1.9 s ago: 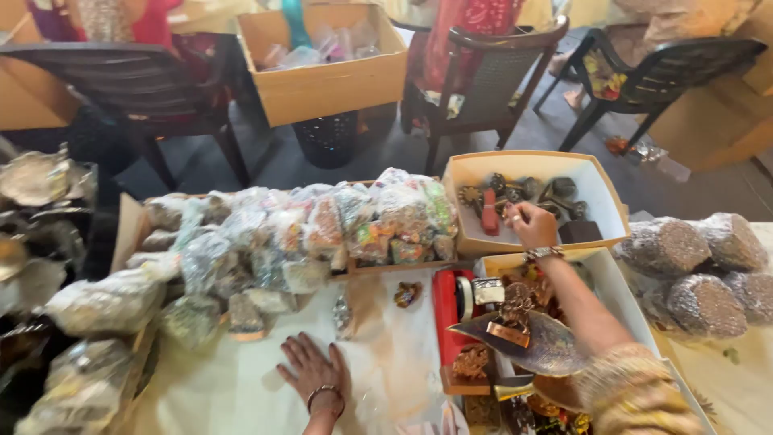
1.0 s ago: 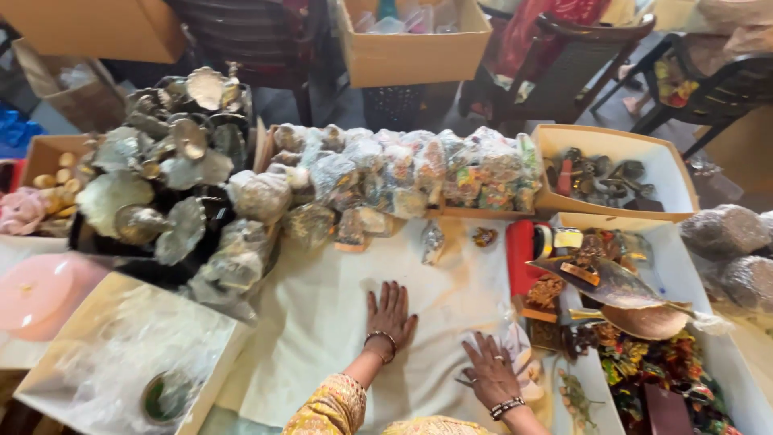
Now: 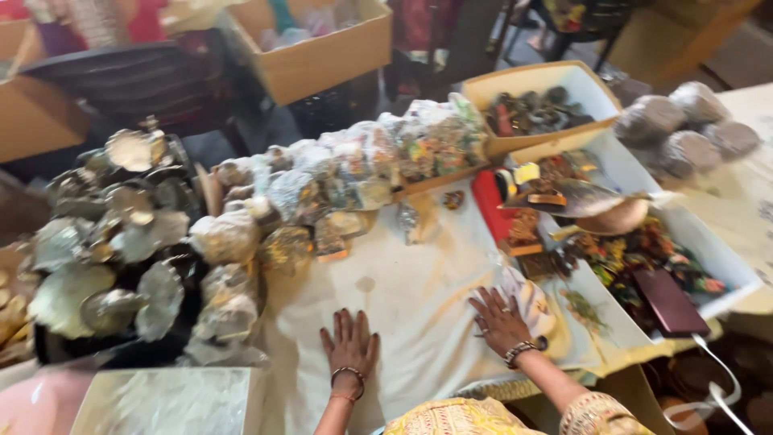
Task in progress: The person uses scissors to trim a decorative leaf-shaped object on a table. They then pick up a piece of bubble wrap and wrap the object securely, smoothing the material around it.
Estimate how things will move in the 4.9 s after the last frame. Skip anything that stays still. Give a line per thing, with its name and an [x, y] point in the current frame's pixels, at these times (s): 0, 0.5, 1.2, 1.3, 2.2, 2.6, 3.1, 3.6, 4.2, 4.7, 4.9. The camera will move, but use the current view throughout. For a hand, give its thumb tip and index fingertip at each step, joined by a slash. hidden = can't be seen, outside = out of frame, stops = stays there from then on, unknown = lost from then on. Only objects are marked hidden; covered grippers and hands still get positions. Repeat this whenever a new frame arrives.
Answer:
dark metal leaf-shaped tray: [577, 199] [577, 199] [533, 224] [541, 225] [394, 289] [351, 308] [332, 299] [335, 298] [337, 280] stops
blue-handled scissors: hidden [459, 351] [459, 351] [459, 351] [459, 351] [459, 351] [458, 347] [457, 344] [472, 342] [458, 339] [452, 348]
pale pink cloth: [529, 302] [473, 309] [458, 318] [458, 318] [458, 318] [458, 318] [458, 318] [496, 291] stops
small scrap of plastic wrapping: [665, 199] [665, 199] [665, 199] [665, 199] [665, 199] [665, 199] [665, 199] [373, 372] [345, 389] [355, 381] [376, 369]
left hand: [374, 337]/[358, 312] [329, 349]/[312, 325] [312, 358]/[296, 337] [312, 358]/[296, 337] [315, 352]/[298, 332] [310, 348]/[283, 331] [313, 346]/[294, 331] [392, 343]/[382, 342] [357, 362]/[355, 356] [360, 360]/[360, 361] [378, 352]/[376, 353]
right hand: [478, 320]/[473, 299] [471, 264]/[469, 262] [564, 228]/[571, 221] [575, 227]/[584, 224] unknown

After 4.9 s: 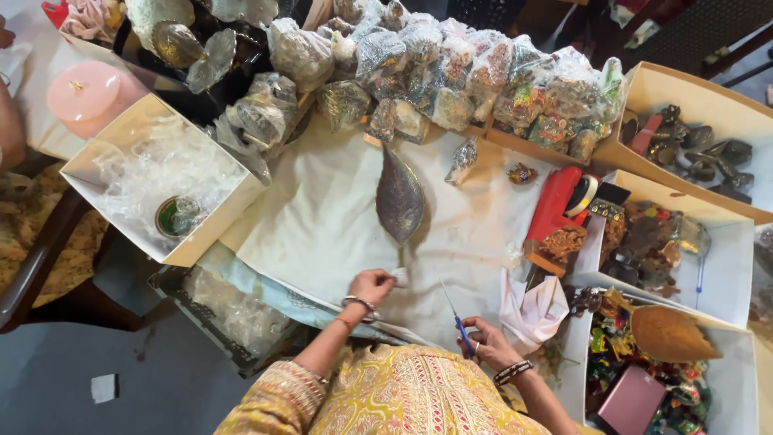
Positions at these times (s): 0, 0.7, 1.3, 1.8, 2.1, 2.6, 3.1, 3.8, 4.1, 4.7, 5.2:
blue-handled scissors: [458, 320] [415, 314] [410, 311] [407, 298] [414, 296] [421, 303] [422, 304] [420, 296] stops
small scrap of plastic wrapping: [399, 277] [408, 277] [405, 275] [405, 275] [418, 271] [415, 272] [420, 271] [418, 269] stops
left hand: [394, 279]/[391, 279] [399, 278]/[397, 283] [398, 279]/[395, 285] [394, 278]/[392, 284] [381, 265]/[381, 272] [409, 265]/[409, 267] [416, 263]/[415, 265] [410, 264]/[409, 268] stops
right hand: [465, 343]/[460, 328] [418, 326]/[408, 330] [415, 322]/[402, 327] [416, 306]/[399, 311] [418, 307]/[406, 310] [427, 314]/[412, 321] [424, 315]/[413, 320] [420, 308]/[413, 311] [417, 308]/[412, 311] [415, 306]/[410, 310] [422, 307]/[419, 313]

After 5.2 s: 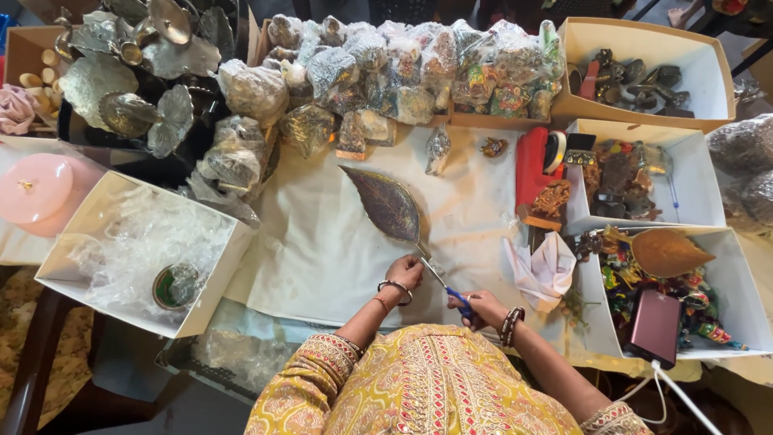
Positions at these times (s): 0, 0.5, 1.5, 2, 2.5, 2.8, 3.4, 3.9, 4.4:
blue-handled scissors: [447, 289] [447, 291] [468, 300] [469, 302] [461, 299] [453, 291] [465, 304] stops
left hand: [423, 262]/[423, 267] [427, 263]/[425, 267] [437, 268]/[433, 265] [437, 270]/[433, 270] [430, 260]/[428, 259] [429, 266]/[428, 265] stops
right hand: [451, 298]/[449, 305] [452, 303]/[447, 308] [476, 313]/[465, 319] [475, 313]/[464, 318] [468, 311]/[457, 316] [463, 303]/[449, 309] [474, 315]/[461, 322] stops

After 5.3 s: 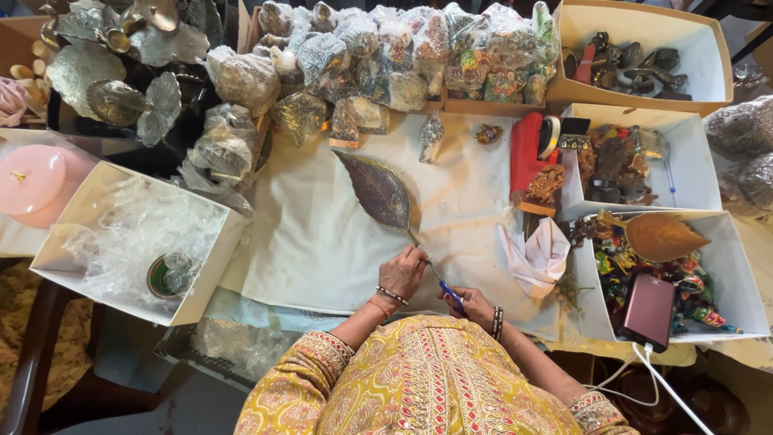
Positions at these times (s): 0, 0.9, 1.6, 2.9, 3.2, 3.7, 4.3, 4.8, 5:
dark metal leaf-shaped tray: [379, 192] [379, 192] [379, 193] [381, 193] [381, 193] [381, 193] [380, 196] [395, 190] [391, 188]
blue-handled scissors: [443, 285] [435, 277] [437, 282] [472, 273] stops
small scrap of plastic wrapping: [425, 257] [416, 258] [413, 258] [320, 253] [259, 311] [156, 387] hidden hidden hidden
left hand: [424, 262]/[422, 259] [414, 262]/[411, 258] [411, 263]/[408, 260] [326, 250]/[321, 252] [254, 303]/[250, 301] [133, 381]/[129, 383] [338, 270]/[328, 254] [350, 301]/[338, 272] [294, 299]/[262, 279]
right hand: [445, 296]/[437, 299] [444, 287]/[433, 295] [447, 290]/[435, 298] [480, 294]/[488, 273] [490, 285]/[493, 274] [481, 272]/[489, 270] [410, 246]/[407, 248] [448, 223]/[451, 224] [452, 230]/[455, 223]

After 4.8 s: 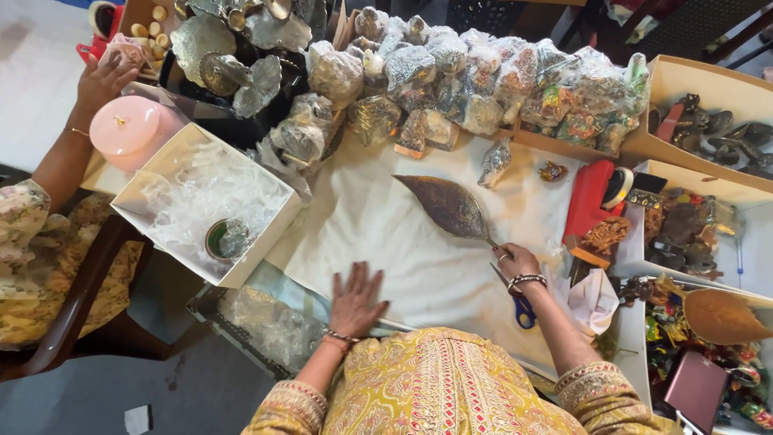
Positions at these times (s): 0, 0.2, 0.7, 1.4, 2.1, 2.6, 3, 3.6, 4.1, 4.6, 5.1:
translucent bubble wrap sheet: hidden hidden hidden hidden hidden [290, 321] [295, 317] [420, 272] [427, 283] [434, 290] [428, 274]
left hand: [385, 303]/[379, 272] [335, 287]/[310, 261] [349, 281]/[328, 259] [356, 293]/[341, 273] [265, 312]/[267, 314] [270, 306]/[267, 300] [333, 337]/[338, 332] [401, 300]/[372, 260] [383, 268]/[384, 252] [404, 264]/[404, 258] [427, 285]/[423, 268]
right hand: [495, 250]/[497, 252] [498, 257]/[502, 251] [439, 326]/[437, 295] [450, 316]/[448, 288] [467, 320]/[469, 292] [463, 330]/[465, 301] [417, 316]/[418, 296] [437, 280]/[426, 267] [480, 283]/[473, 266] [471, 283]/[464, 262] [447, 287]/[451, 273]

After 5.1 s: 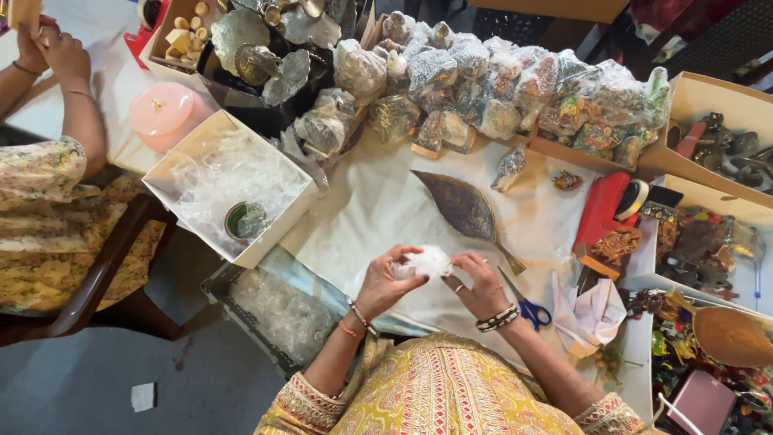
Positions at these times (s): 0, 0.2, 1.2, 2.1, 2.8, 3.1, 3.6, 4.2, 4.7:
translucent bubble wrap sheet: [426, 263] [429, 279] [447, 267] [416, 236] [409, 246] [426, 280] [431, 279] [418, 249] [442, 274]
left hand: [424, 273]/[422, 257] [404, 264]/[404, 262] [433, 252]/[429, 256] [434, 253]/[429, 259] [443, 264]/[442, 258] [426, 251]/[432, 256] [438, 268]/[438, 258] [435, 264]/[435, 265] [423, 247]/[423, 253]
right hand: [445, 278]/[450, 264] [464, 264]/[460, 267] [448, 271]/[469, 243] [477, 247]/[481, 243] [466, 256]/[466, 249] [449, 274]/[455, 258] [461, 260]/[458, 256] [457, 271]/[455, 268] [472, 256]/[470, 256]

